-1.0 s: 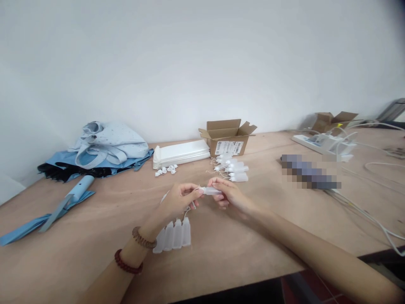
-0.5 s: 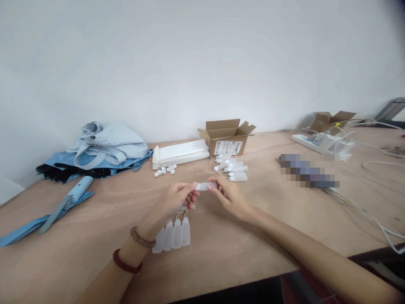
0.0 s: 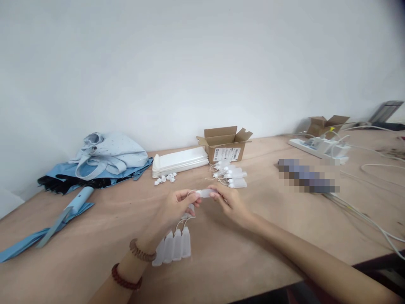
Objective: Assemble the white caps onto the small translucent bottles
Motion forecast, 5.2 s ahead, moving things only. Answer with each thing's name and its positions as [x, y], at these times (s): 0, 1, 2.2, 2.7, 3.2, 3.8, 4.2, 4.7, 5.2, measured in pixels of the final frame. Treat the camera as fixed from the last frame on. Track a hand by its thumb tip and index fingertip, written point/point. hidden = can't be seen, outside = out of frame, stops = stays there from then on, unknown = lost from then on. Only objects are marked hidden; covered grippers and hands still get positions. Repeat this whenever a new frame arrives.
small translucent bottle with string: [206, 193] [205, 196] [225, 157] [225, 161] [220, 166] stops
small translucent bottle with string: hidden hidden [191, 208] [191, 208] [191, 208] [192, 207] [195, 205] [196, 201] [202, 195]
left hand: [201, 194]/[202, 200] [200, 192]/[201, 206] [171, 182]/[176, 179] [169, 184]/[177, 181] [169, 184]/[175, 182] [168, 184]/[175, 183] [169, 185]/[176, 183] [170, 184]/[177, 183] [173, 188]/[170, 190]
right hand: [212, 193]/[206, 195] [211, 194]/[206, 200] [229, 155]/[227, 155] [230, 161]/[227, 156] [223, 166]/[218, 164] [193, 213]/[189, 213] [194, 213]/[192, 214] [194, 207]/[195, 211] [202, 207]/[198, 208]

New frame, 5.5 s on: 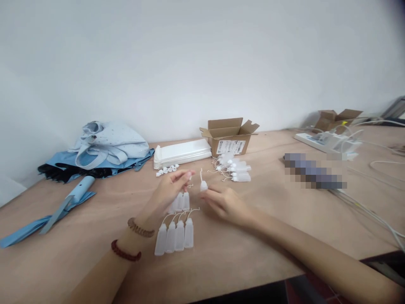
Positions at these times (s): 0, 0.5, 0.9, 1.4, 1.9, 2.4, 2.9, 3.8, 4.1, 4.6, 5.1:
small white cap: [192, 174] [199, 184] [198, 185] [195, 182] [197, 183] [197, 185] [198, 188] [197, 188] stops
left hand: [191, 175]/[194, 175] [199, 182]/[201, 182] [199, 183]/[202, 183] [196, 182]/[198, 182] [200, 186]/[200, 180] [200, 188]/[199, 180] [204, 192]/[204, 187] [200, 191]/[201, 191] [200, 186]/[202, 193] [198, 189]/[197, 188] [199, 183]/[198, 183]
right hand: [207, 201]/[201, 203] [208, 209]/[201, 211] [209, 207]/[204, 211] [208, 189]/[208, 188] [208, 185]/[213, 189] [209, 184]/[213, 190] [209, 185]/[213, 191] [210, 190]/[203, 191] [209, 189]/[202, 189] [209, 185]/[205, 192] [210, 190]/[202, 188]

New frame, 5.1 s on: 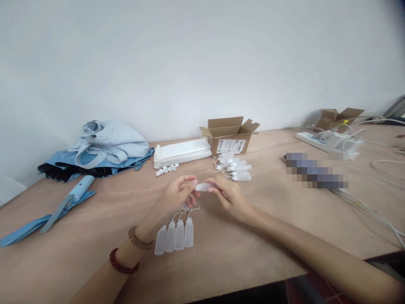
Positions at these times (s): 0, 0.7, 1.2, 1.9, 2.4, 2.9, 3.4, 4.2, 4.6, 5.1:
small translucent bottle with string: [203, 187] [205, 187] [205, 187] [206, 188] [213, 173] [227, 148] [229, 148] [226, 155] stops
small translucent bottle with string: [187, 202] [187, 202] [187, 202] [187, 202] [187, 202] [187, 202] [187, 202] [182, 199] [195, 182] [201, 184]
small white cap: [196, 188] [197, 188] [197, 188] [199, 187] [206, 172] hidden hidden hidden hidden hidden
small white cap: hidden hidden hidden hidden hidden [158, 173] [162, 175] [175, 178] [180, 175] [192, 180]
left hand: [199, 182]/[198, 181] [201, 185]/[198, 198] [201, 185]/[198, 199] [201, 191]/[201, 190] [167, 175]/[169, 176] [158, 176]/[161, 172] [164, 178]/[166, 173] [179, 180]/[177, 176] [182, 176]/[179, 171] [192, 180]/[189, 176]
right hand: [210, 188]/[202, 186] [210, 188]/[205, 187] [210, 187]/[204, 188] [210, 183]/[216, 196] [218, 171]/[217, 179] [231, 148]/[226, 146] [232, 144]/[229, 144] [189, 204]/[187, 210] [199, 193]/[197, 193] [205, 194]/[202, 196]

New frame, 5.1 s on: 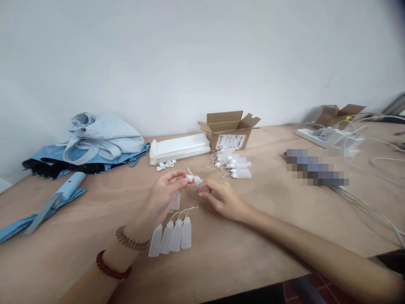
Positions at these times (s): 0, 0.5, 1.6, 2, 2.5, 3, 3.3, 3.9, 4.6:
small translucent bottle with string: [200, 183] [199, 185] [200, 191] [201, 190] [200, 191] [202, 193] [202, 199] [200, 189] [203, 189]
small white cap: [190, 178] [193, 179] [193, 181] [192, 182] [192, 183] [193, 187] [195, 191] [191, 185] [194, 190]
left hand: [190, 178]/[187, 173] [194, 181]/[193, 174] [194, 179]/[194, 178] [195, 181]/[195, 177] [194, 182]/[193, 178] [196, 180]/[192, 189] [195, 186]/[195, 188] [191, 181]/[189, 193] [197, 183]/[195, 200]
right hand: [204, 193]/[201, 195] [203, 192]/[204, 192] [205, 189]/[207, 189] [206, 189]/[208, 190] [205, 189]/[208, 191] [199, 199]/[205, 193] [202, 195]/[208, 192] [199, 195]/[205, 189] [207, 188]/[202, 190]

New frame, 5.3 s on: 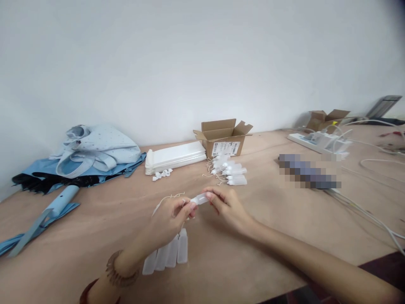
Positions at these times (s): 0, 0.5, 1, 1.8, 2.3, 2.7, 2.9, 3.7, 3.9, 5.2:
small translucent bottle with string: [201, 199] [198, 197] [199, 199] [221, 151] [222, 152] [222, 157] stops
small translucent bottle with string: [182, 247] [182, 247] [182, 247] [182, 247] [182, 247] [182, 247] [182, 248] [200, 199] [199, 202] [208, 203]
small white cap: hidden hidden hidden hidden [158, 179] [162, 182] [162, 184] [184, 190] [189, 192] [197, 201]
left hand: [195, 203]/[194, 217] [192, 196]/[196, 211] [193, 200]/[192, 215] [152, 185]/[157, 183] [156, 185]/[159, 183] [161, 187]/[166, 178] [163, 187]/[167, 181] [184, 191]/[183, 187] [189, 195]/[189, 189] [195, 196]/[195, 209]
right hand: [206, 193]/[202, 201] [205, 192]/[199, 197] [202, 193]/[203, 203] [224, 152]/[224, 150] [227, 149]/[224, 150] [189, 251]/[183, 243] [187, 262]/[182, 253] [201, 212]/[195, 210] [203, 216]/[196, 217] [214, 211]/[211, 216]

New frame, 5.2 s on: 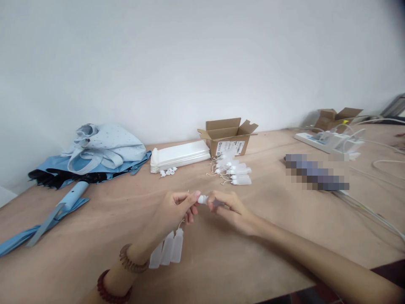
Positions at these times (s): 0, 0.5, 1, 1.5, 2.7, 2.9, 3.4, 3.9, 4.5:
small translucent bottle with string: [212, 202] [212, 201] [210, 199] [210, 197] [206, 197] [207, 198] [207, 199] [217, 176] [234, 163]
small white cap: [201, 199] [201, 200] [199, 199] [198, 198] [199, 198] [199, 199] [201, 201] [209, 177] hidden
left hand: [199, 194]/[200, 207] [202, 201]/[204, 207] [200, 200]/[200, 205] [201, 200]/[200, 205] [201, 201]/[202, 202] [199, 197]/[201, 204] [201, 202]/[199, 212] [175, 185]/[178, 185] [162, 183]/[169, 179]
right hand: [218, 210]/[215, 214] [218, 211]/[217, 209] [209, 205]/[208, 200] [212, 203]/[207, 196] [209, 195]/[205, 200] [209, 199]/[204, 197] [208, 197]/[205, 202] [222, 179]/[216, 174] [239, 160]/[235, 160]

